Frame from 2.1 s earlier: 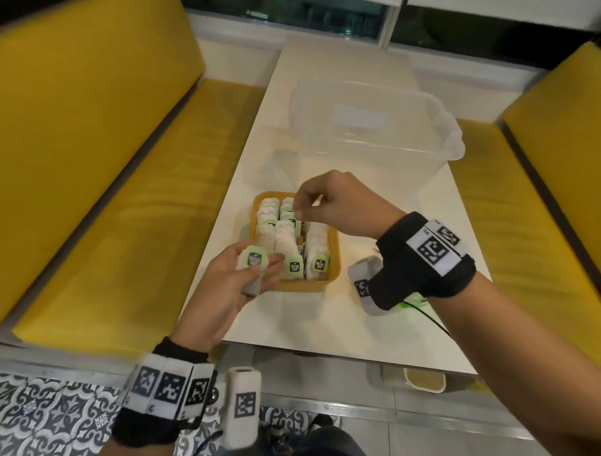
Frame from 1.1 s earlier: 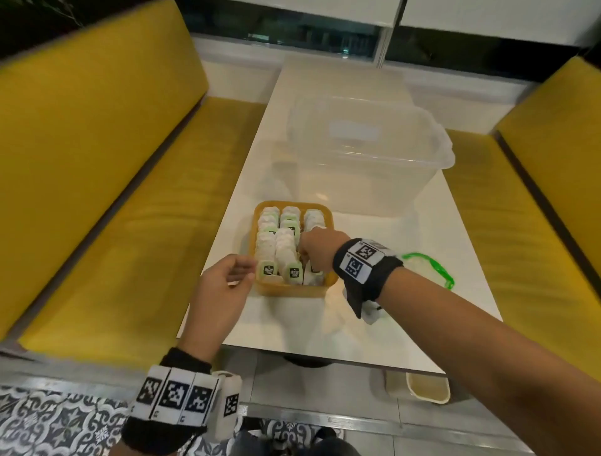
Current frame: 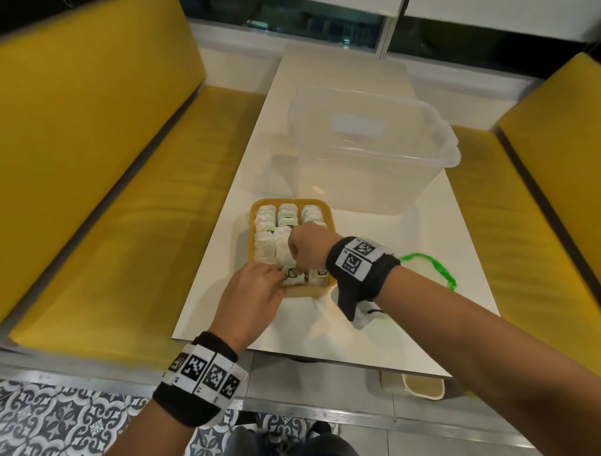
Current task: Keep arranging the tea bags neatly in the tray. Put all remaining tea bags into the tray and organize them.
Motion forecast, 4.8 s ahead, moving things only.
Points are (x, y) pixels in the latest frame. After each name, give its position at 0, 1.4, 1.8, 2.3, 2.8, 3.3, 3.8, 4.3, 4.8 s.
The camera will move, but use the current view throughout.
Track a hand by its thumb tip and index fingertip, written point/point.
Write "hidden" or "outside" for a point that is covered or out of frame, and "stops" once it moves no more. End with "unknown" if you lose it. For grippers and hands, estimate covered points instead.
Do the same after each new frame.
clear plastic bag with green rim: (424, 273) (424, 273) (424, 273) (424, 273) (424, 273) (424, 273) (424, 273) (399, 284) (414, 282)
left hand: (282, 290)/(285, 280) (278, 285)/(280, 276) (278, 272)/(279, 259) (280, 299)/(290, 292) (281, 295)/(288, 290) (283, 297)/(289, 288) (301, 276)/(295, 250) (379, 285)/(378, 266) (380, 296)/(391, 277)
right hand: (296, 269)/(298, 256) (298, 227)/(294, 225) (300, 227)/(297, 228) (293, 244)/(286, 242) (293, 246)/(295, 240) (291, 262)/(295, 251) (442, 227)/(437, 234) (422, 276)/(413, 271) (384, 300)/(382, 294)

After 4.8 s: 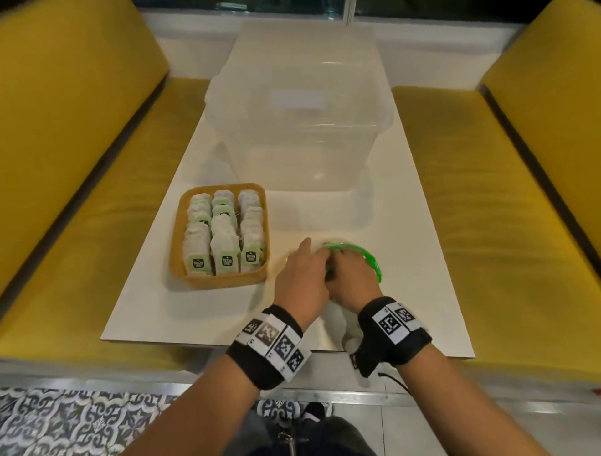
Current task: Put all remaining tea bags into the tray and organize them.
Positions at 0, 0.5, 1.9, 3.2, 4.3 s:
clear plastic bag with green rim: (355, 259) (332, 273) (300, 273) stops
white tea bag with green tag: hidden hidden (332, 244) (292, 254) (268, 280)
left hand: (313, 277)/(327, 256) (307, 275)/(319, 247) (316, 233)/(313, 243) (266, 248)/(267, 244) (262, 266)/(259, 263)
right hand: (322, 280)/(321, 275) (342, 267)/(326, 265) (336, 253)/(337, 248) (313, 264)/(307, 264) (289, 288)/(281, 291)

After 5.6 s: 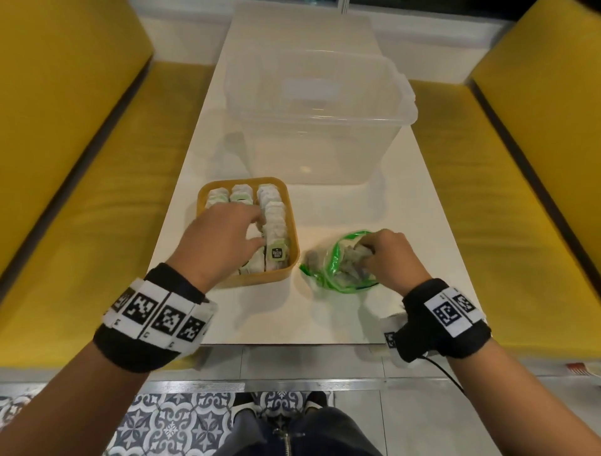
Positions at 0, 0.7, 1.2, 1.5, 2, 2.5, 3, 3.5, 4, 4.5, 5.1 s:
clear plastic bag with green rim: (340, 265) (342, 248) stops
stack of tea bags: hidden (352, 227) (284, 244) (277, 250) (287, 240) (306, 242) (309, 257) (318, 257) (324, 230) (295, 236) (290, 246)
white tea bag with green tag: hidden hidden hidden hidden (359, 224) (305, 225) (312, 243) hidden hidden hidden hidden
white tea bag with green tag: hidden hidden hidden hidden hidden hidden hidden (383, 231) (328, 227) (299, 240) (294, 252)
left hand: (266, 235)/(266, 220) (374, 229)/(382, 227) (299, 224)/(307, 227) (294, 231)/(302, 233) (292, 207)/(308, 222) (327, 226)/(337, 224) (328, 252)/(338, 249) (338, 239)/(343, 240) (317, 185)/(357, 197) (308, 210)/(314, 209) (306, 222)/(308, 221)
right hand: (368, 266)/(365, 268) (374, 215)/(368, 208) (333, 275)/(325, 257) (340, 269)/(339, 265) (363, 227)/(371, 234) (338, 230)/(352, 232) (337, 267)/(341, 268) (371, 234)/(369, 232) (331, 210)/(313, 205) (374, 223)/(361, 229) (347, 254)/(335, 253)

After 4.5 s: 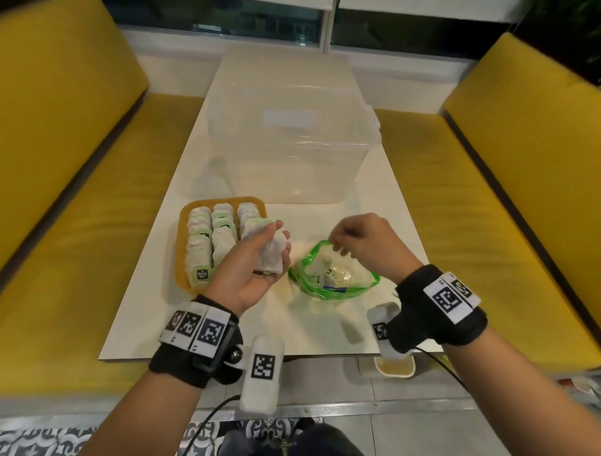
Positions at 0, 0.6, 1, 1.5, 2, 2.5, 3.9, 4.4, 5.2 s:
stack of tea bags: (267, 248) (262, 257) (274, 248) (281, 253) (241, 252) (178, 250) (139, 277) (142, 287) (143, 298)
white tea bag with green tag: hidden hidden (340, 225) (283, 238) hidden hidden hidden hidden hidden
white tea bag with green tag: hidden hidden hidden hidden (240, 227) (226, 216) (247, 264) stops
small green tea bag tag: hidden hidden hidden (275, 305) (275, 305) (275, 305) (275, 305) (275, 305) (236, 313)
left hand: (279, 224)/(284, 223) (277, 235)/(280, 234) (288, 227)/(291, 225) (275, 214)/(306, 232) (260, 245)/(263, 230) (191, 231)/(201, 222) (153, 257)/(160, 251) (156, 267)/(161, 260) (158, 277)/(160, 270)
right hand: (341, 236)/(329, 242) (321, 267)/(310, 267) (348, 225)/(345, 230) (285, 241)/(283, 239) (239, 230)/(237, 215) (225, 206)/(228, 200) (222, 314)/(258, 312) (234, 306)/(238, 312) (219, 295)/(218, 311)

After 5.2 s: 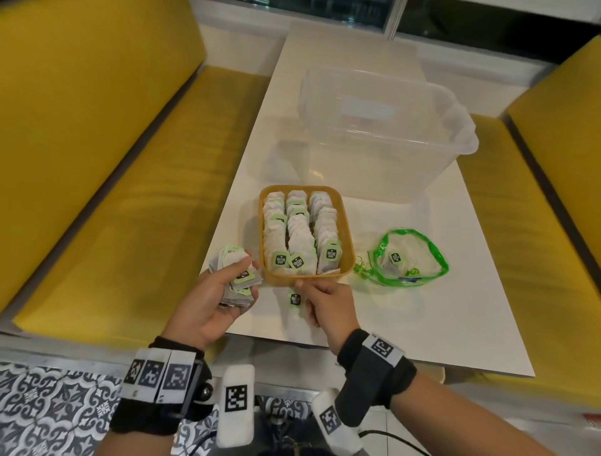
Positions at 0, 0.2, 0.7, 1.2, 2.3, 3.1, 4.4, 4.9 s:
stack of tea bags: (237, 276) (237, 278) (250, 271) (248, 265) (248, 259) (241, 262) (262, 272) (259, 267)
left hand: (252, 258)/(252, 251) (253, 260)/(253, 252) (267, 254)/(268, 247) (266, 247)/(267, 240) (264, 242)/(264, 235) (258, 245)/(261, 238) (283, 261)/(288, 256) (276, 255)/(282, 249)
right hand: (298, 282)/(296, 298) (303, 289)/(304, 302) (325, 248)/(331, 249) (340, 233)/(324, 238) (331, 243)/(330, 247) (300, 236)/(297, 233) (304, 267)/(309, 278) (317, 249)/(319, 249)

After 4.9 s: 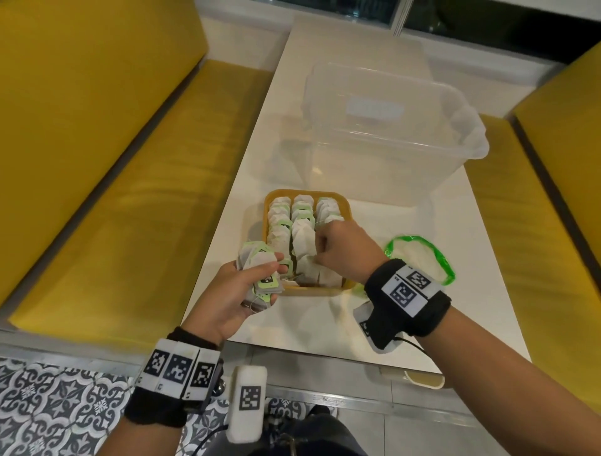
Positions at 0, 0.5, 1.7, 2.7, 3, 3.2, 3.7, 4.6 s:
stack of tea bags: (260, 275) (259, 275) (254, 278) (255, 280) (257, 281) (257, 282) (251, 280) (248, 285)
left hand: (278, 262)/(284, 255) (277, 264)/(283, 257) (272, 263)/(277, 255) (273, 266)/(278, 259) (275, 268)/(281, 261) (275, 268)/(281, 261) (271, 268)/(276, 261) (266, 272)/(271, 263)
right hand: (320, 255)/(322, 255) (313, 232)/(309, 240) (300, 284)/(312, 288) (300, 291)/(306, 286) (306, 272)/(305, 264) (311, 273)/(303, 266) (337, 252)/(332, 245) (337, 250)/(330, 251)

